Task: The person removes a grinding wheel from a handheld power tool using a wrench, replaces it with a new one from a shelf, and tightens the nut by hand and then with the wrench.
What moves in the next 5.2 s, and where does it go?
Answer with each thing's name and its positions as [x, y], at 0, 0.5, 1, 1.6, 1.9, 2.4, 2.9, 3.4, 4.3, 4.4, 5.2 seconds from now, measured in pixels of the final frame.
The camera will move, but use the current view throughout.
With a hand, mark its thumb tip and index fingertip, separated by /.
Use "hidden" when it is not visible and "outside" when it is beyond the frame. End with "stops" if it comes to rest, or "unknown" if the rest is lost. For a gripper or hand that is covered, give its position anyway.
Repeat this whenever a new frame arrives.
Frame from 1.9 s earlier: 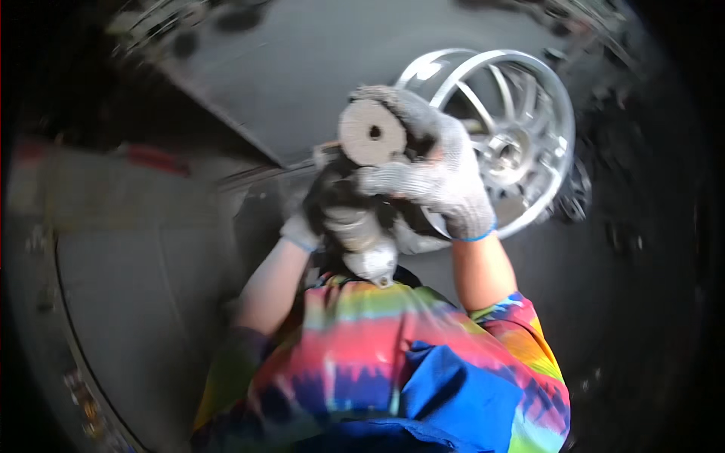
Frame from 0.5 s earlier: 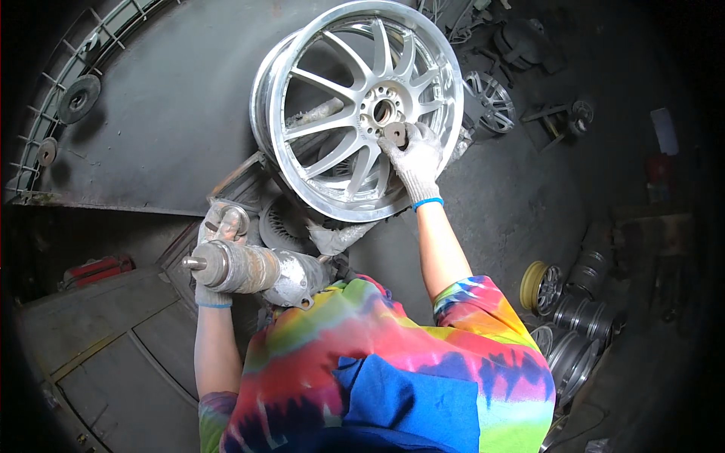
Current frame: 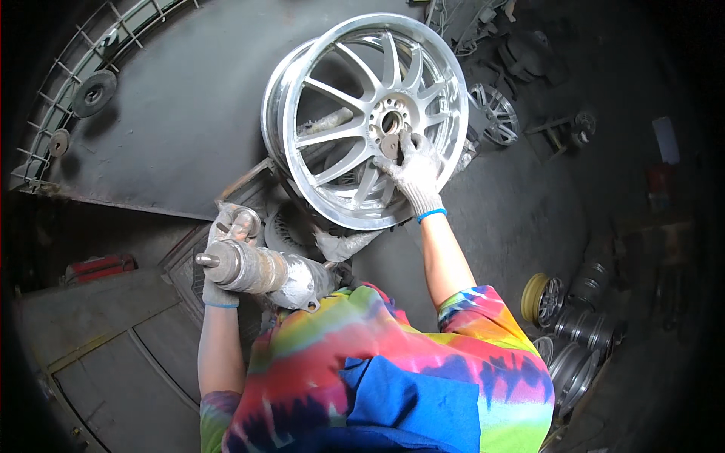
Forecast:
large gray grinding wheel: hidden hidden [102, 54] [209, 272] [216, 267] [251, 262] [304, 259] [301, 256] [319, 178] [304, 213] [294, 256]
handheld metal power grinder: [270, 273] [276, 265] [271, 262] [291, 298] [293, 299] [297, 308] [307, 258] [305, 255] [310, 269] [315, 283] [335, 303]
left hand: [236, 215]/[239, 227] [248, 216]/[252, 216] [243, 224]/[254, 214] [240, 228]/[249, 202] [236, 229]/[251, 197] [242, 239]/[251, 219] [268, 237]/[273, 229] [303, 215]/[306, 206] [337, 211]/[340, 218] [321, 202]/[330, 209] [297, 223]/[311, 225]
right hand: [379, 162]/[407, 132] [230, 17]/outside unknown

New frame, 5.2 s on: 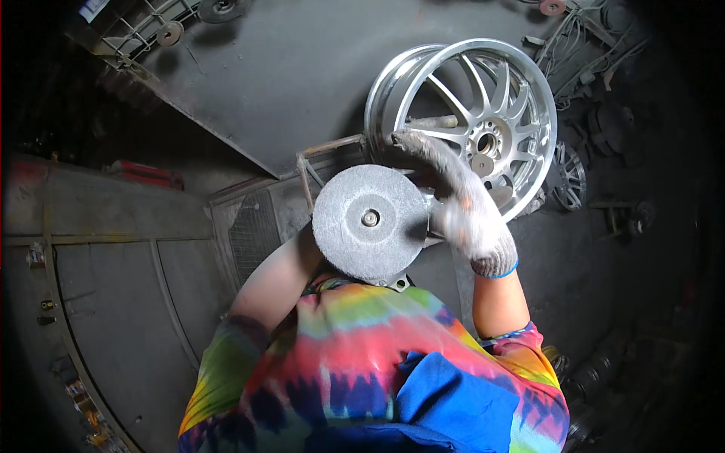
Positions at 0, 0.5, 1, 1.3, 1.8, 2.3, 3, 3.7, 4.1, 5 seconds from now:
large gray grinding wheel: [370, 222] [354, 239] [355, 246] [368, 252] [382, 261] [369, 248] [372, 255] [374, 263] [374, 263] [277, 178]
handheld metal power grinder: [391, 281] [361, 243] [367, 252] [370, 253] [386, 264] [373, 251] [377, 262] [384, 276] [385, 276] [358, 240]
round metal flange washer: hidden hidden hidden [378, 188] [365, 181] [321, 198] hidden hidden hidden hidden
left hand: [387, 192]/[397, 200] [378, 212]/[388, 219] [376, 223]/[387, 228] [377, 222]/[386, 225] [379, 185]/[386, 187] [319, 209]/[328, 209] [320, 230]/[328, 222] [308, 247]/[322, 231] [310, 241]/[321, 226] [219, 192]/[245, 173]
right hand: [408, 217]/[403, 145] [391, 313]/[356, 177] [392, 318]/[354, 187] [436, 318]/[403, 149] [373, 290]/[374, 221] [406, 305]/[363, 228] [401, 271]/[364, 235] [398, 254]/[370, 235] [412, 268]/[373, 241] [359, 286]/[344, 204]

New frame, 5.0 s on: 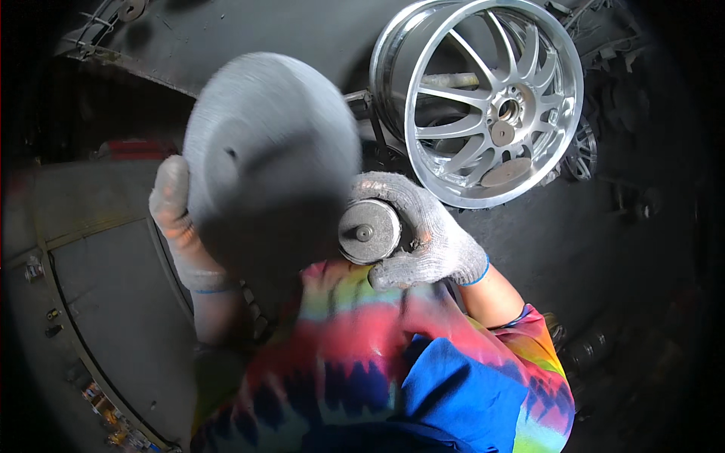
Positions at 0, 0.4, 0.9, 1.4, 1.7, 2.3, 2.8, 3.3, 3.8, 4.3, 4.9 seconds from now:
large gray grinding wheel: [266, 164] [314, 138] [315, 138] [329, 207] [373, 244] [378, 247] [375, 247] [398, 279] [399, 290] stops
handheld metal power grinder: [369, 232] [367, 234] [368, 233] [375, 240] [378, 245] [384, 252] [380, 252] [412, 298] [403, 308] [399, 309] [405, 304]
left hand: [193, 194]/[225, 161] [253, 137]/[293, 140] [255, 142]/[297, 146] [209, 188]/[272, 174] [298, 219]/[317, 214] [322, 239]/[315, 260] [321, 235]/[313, 250] [337, 279]/[327, 270] [338, 312]/[336, 281] [340, 314]/[334, 286] [325, 297]/[326, 278]
right hand: [372, 285]/[352, 187] [359, 281]/[341, 203] [362, 280]/[344, 200] [375, 297]/[353, 188] [430, 301]/[358, 185] [446, 339]/[394, 167] [414, 302]/[395, 170] [442, 330]/[394, 222] [466, 332]/[378, 218] [454, 346]/[381, 222] [465, 314]/[390, 228]

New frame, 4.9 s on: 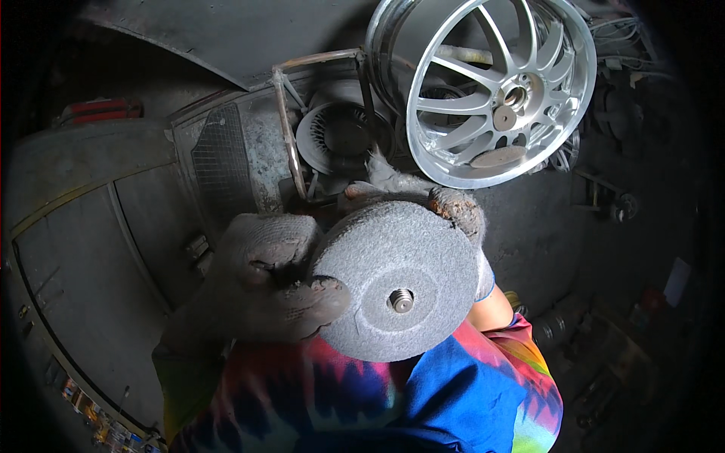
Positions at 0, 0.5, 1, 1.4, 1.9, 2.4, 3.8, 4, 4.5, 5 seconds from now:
large gray grinding wheel: [395, 283] [392, 277] [389, 278] [387, 281] [385, 284] [390, 283] [391, 263] [385, 250] [389, 254] [396, 257]
handheld metal power grinder: [401, 300] [398, 293] [394, 295] [391, 297] [390, 301] [394, 300] [398, 270] [389, 256] [388, 260] hidden
round metal flange washer: hidden hidden hidden hidden hidden hidden [235, 182] [254, 185] [332, 276] [391, 282]
open-ended steel wrench: hidden hidden hidden hidden hidden hidden hidden hidden [138, 185] [169, 193]
left hand: [317, 298]/[314, 272] [322, 290]/[315, 257] [314, 283]/[312, 255] [318, 292]/[311, 265] [300, 303]/[305, 269] [303, 301]/[300, 270] [205, 222]/[214, 122] [228, 233]/[248, 135] [273, 276]/[283, 286] [300, 270]/[345, 248]
right hand: [464, 312]/[387, 211] [434, 326]/[387, 187] [428, 331]/[386, 201] [442, 267]/[355, 168] [452, 337]/[375, 192] [444, 316]/[374, 193] [417, 212]/[359, 169] [415, 200]/[370, 160] [413, 188]/[363, 163] [397, 325]/[357, 164]

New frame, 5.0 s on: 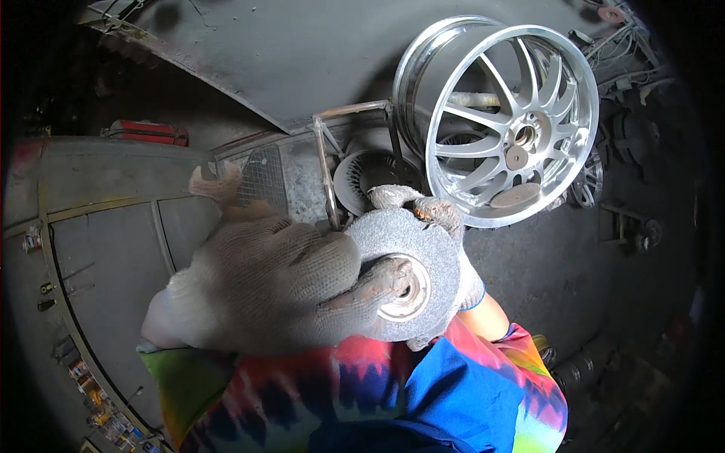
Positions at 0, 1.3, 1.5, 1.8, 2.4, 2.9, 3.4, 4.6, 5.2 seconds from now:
large gray grinding wheel: [408, 274] [404, 268] [390, 272] [385, 272] [386, 271] [388, 266] [382, 266] [390, 265] [381, 271]
round metal flange washer: [399, 288] [397, 273] [387, 274] [386, 275] [386, 274] [385, 269] [370, 267] [381, 267] [367, 284]
open-ended steel wrench: [236, 204] [222, 193] hidden hidden hidden [250, 245] [308, 302] [314, 284] [308, 282]
left hand: [329, 275]/[364, 258] [363, 283]/[380, 258] [362, 261]/[377, 229] [313, 215]/[336, 162] [339, 220]/[351, 162] [327, 241]/[342, 197] [380, 312]/[359, 252] [335, 296]/[355, 258] [373, 321]/[372, 247]
right hand: [408, 336]/[379, 199] [411, 229]/[379, 193] [406, 226]/[381, 201] [417, 286]/[396, 200] [421, 347]/[400, 205] [415, 343]/[393, 197] [375, 316]/[386, 190] [376, 316]/[382, 210] [363, 317]/[371, 206]

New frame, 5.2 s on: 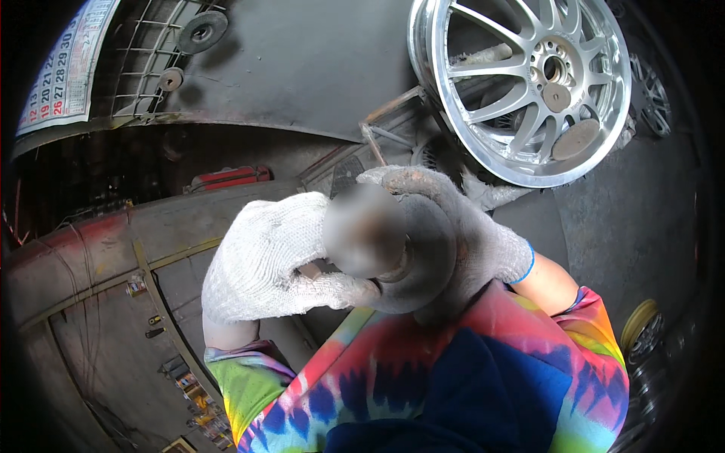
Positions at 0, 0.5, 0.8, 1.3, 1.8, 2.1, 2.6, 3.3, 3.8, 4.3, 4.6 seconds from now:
large gray grinding wheel: [404, 254] [397, 251] [404, 244] [400, 244] [396, 245] [395, 244] [392, 240] [398, 214] [371, 191] [378, 197] [383, 198]
handheld metal power grinder: hidden hidden hidden hidden hidden hidden hidden [387, 214] [402, 257] [370, 193] [375, 194]
round metal flange washer: [392, 267] [386, 255] [390, 243] [390, 243] [386, 246] [382, 244] [382, 243] [392, 213] [364, 190] [377, 194] [381, 194]
small metal hex nut: [380, 256] [377, 259] [381, 247] [381, 247] [380, 250] [375, 247] [375, 245] [387, 214] [358, 189] [362, 197] [367, 197]
open-ended steel wrench: [312, 270] [326, 267] [334, 265] [339, 274] [350, 284] [349, 271] [342, 279] [297, 242] [269, 218] [318, 248] [325, 242]
left hand: [378, 300]/[370, 233] [368, 285]/[371, 247] [380, 271]/[372, 234] [382, 277]/[374, 235] [380, 279]/[365, 240] [358, 276]/[363, 232] [368, 285]/[370, 230] [298, 265]/[291, 154] [171, 235]/[212, 216] [257, 274]/[287, 260] [268, 263]/[292, 252]
right hand: [401, 300]/[375, 195] [393, 299]/[357, 223] [396, 288]/[381, 176] [394, 268]/[365, 197] [387, 278]/[364, 193] [391, 294]/[358, 199] [403, 281]/[379, 200] [398, 258]/[376, 184] [366, 232]/[362, 165] [371, 238]/[369, 178] [380, 241]/[369, 173]

